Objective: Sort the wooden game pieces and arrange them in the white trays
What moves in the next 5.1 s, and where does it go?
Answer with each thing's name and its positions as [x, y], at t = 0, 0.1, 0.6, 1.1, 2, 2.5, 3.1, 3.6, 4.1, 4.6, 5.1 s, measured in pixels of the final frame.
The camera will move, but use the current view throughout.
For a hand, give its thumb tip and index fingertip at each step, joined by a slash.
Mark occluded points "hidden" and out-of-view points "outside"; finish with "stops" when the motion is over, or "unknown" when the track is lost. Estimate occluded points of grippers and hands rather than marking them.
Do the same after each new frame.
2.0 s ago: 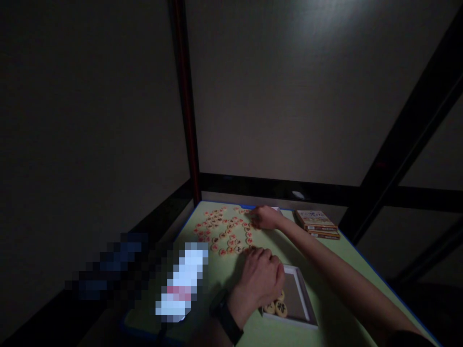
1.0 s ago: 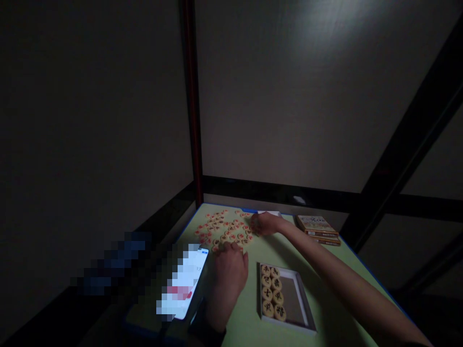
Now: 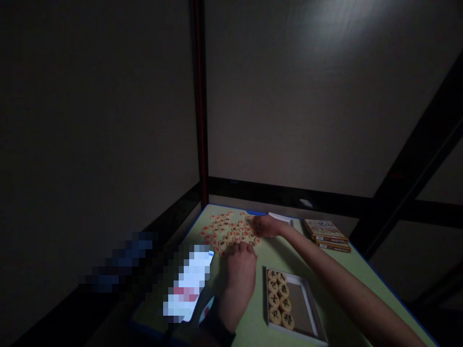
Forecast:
round wooden chess piece with red character: hidden hidden hidden hidden hidden hidden hidden hidden [275, 226] [291, 287] [294, 291]
left hand: [246, 255]/[245, 251] [245, 259]/[242, 256] [241, 251]/[243, 250] [247, 258]/[241, 256] [208, 268]/[200, 252] [190, 276]/[185, 262] [188, 271]/[185, 258] [240, 276]/[239, 259] [281, 273]/[284, 267] [267, 251]/[277, 257] [281, 275]/[285, 273]
right hand: [259, 235]/[255, 231] [259, 241]/[256, 234] [256, 246]/[254, 240] [255, 241]/[256, 239] [226, 219]/[221, 219] unknown

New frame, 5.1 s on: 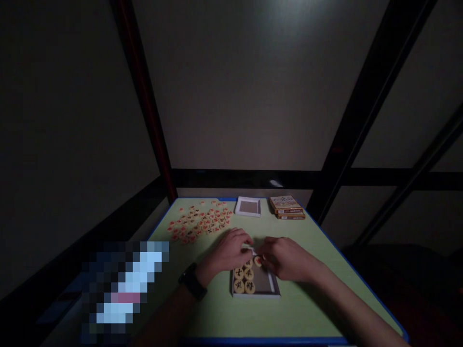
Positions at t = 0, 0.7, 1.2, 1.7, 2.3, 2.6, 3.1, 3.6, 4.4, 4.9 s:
round wooden chess piece with red character: [258, 261] [267, 250] [255, 259] [255, 260] [255, 256] [258, 255] [262, 251] [256, 254] [259, 255] [256, 258]
left hand: [247, 250]/[252, 248] [254, 257]/[253, 251] [240, 239]/[247, 247] stops
right hand: [265, 260]/[261, 261] [272, 254]/[263, 255] [262, 264]/[258, 264] [259, 261]/[262, 263] [259, 258]/[262, 261] [259, 256]/[265, 258] [253, 262]/[261, 251] [262, 260]/[256, 255] [265, 261]/[257, 255] [257, 261]/[255, 252]

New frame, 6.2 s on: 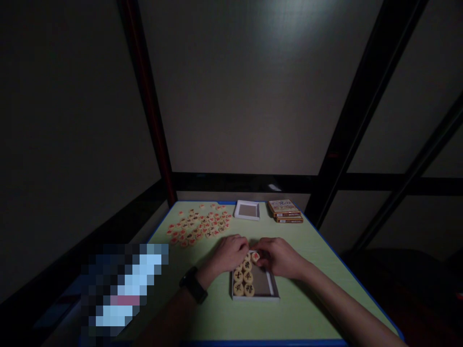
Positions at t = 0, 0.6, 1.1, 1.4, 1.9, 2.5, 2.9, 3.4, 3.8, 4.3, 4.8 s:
left hand: [245, 245]/[247, 253] [246, 245]/[248, 253] [229, 226]/[233, 227] [179, 221]/[183, 218] [175, 231]/[181, 225] [193, 209]/[195, 212] [190, 211]/[190, 216] [210, 205]/[212, 206] [202, 208]/[204, 210] [202, 208]/[204, 209] [211, 207]/[214, 211]
right hand: [262, 263]/[252, 256] [263, 262]/[252, 256] [261, 256]/[252, 250] [261, 242]/[257, 246] [263, 241]/[260, 247] [261, 242]/[259, 250] [260, 242]/[259, 251] [262, 239]/[257, 244] [260, 242]/[254, 248] stops

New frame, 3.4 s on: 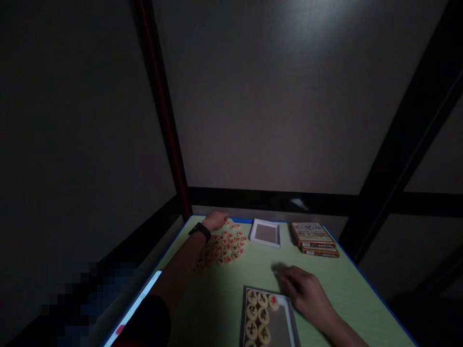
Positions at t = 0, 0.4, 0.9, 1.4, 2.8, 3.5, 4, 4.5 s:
left hand: [224, 221]/[227, 222] [216, 224]/[218, 227] [216, 225]/[218, 225] [225, 224]/[228, 228] [223, 227]/[226, 232] [237, 231]/[240, 235] [225, 225]/[227, 230] [198, 262]/[201, 253]

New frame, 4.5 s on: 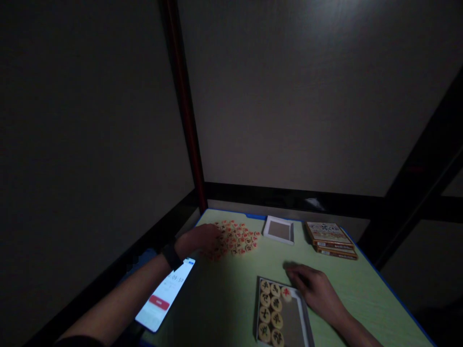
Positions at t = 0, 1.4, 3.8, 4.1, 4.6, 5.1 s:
left hand: [214, 251]/[216, 244] [196, 247]/[202, 240] unknown

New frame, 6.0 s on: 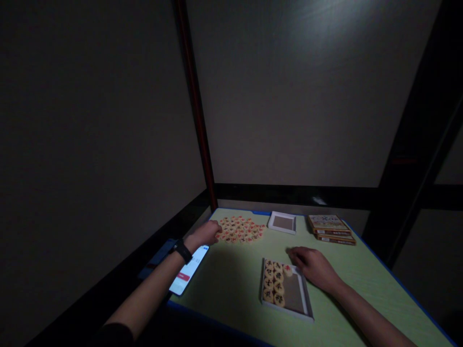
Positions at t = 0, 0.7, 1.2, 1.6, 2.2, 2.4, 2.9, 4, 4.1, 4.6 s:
round wooden chess piece with red character: hidden hidden [261, 237] [262, 240] [261, 236] [267, 236] [272, 243] [273, 245] [273, 245] [283, 271]
left hand: [214, 239]/[221, 237] [222, 236]/[222, 238] [262, 241]/[263, 237] [263, 245]/[263, 241] [269, 240]/[262, 236] [271, 242]/[266, 235] [241, 220]/[246, 220] [242, 214]/[244, 215] [248, 215]/[250, 216] [267, 244]/[273, 241]
right hand: [292, 255]/[285, 254] [293, 255]/[287, 258] [290, 255]/[282, 254] [287, 256]/[281, 256] [263, 242]/[257, 236] [266, 241]/[262, 237] [271, 244]/[267, 243] [272, 248]/[268, 243] [273, 247]/[269, 244] [288, 276]/[286, 277]

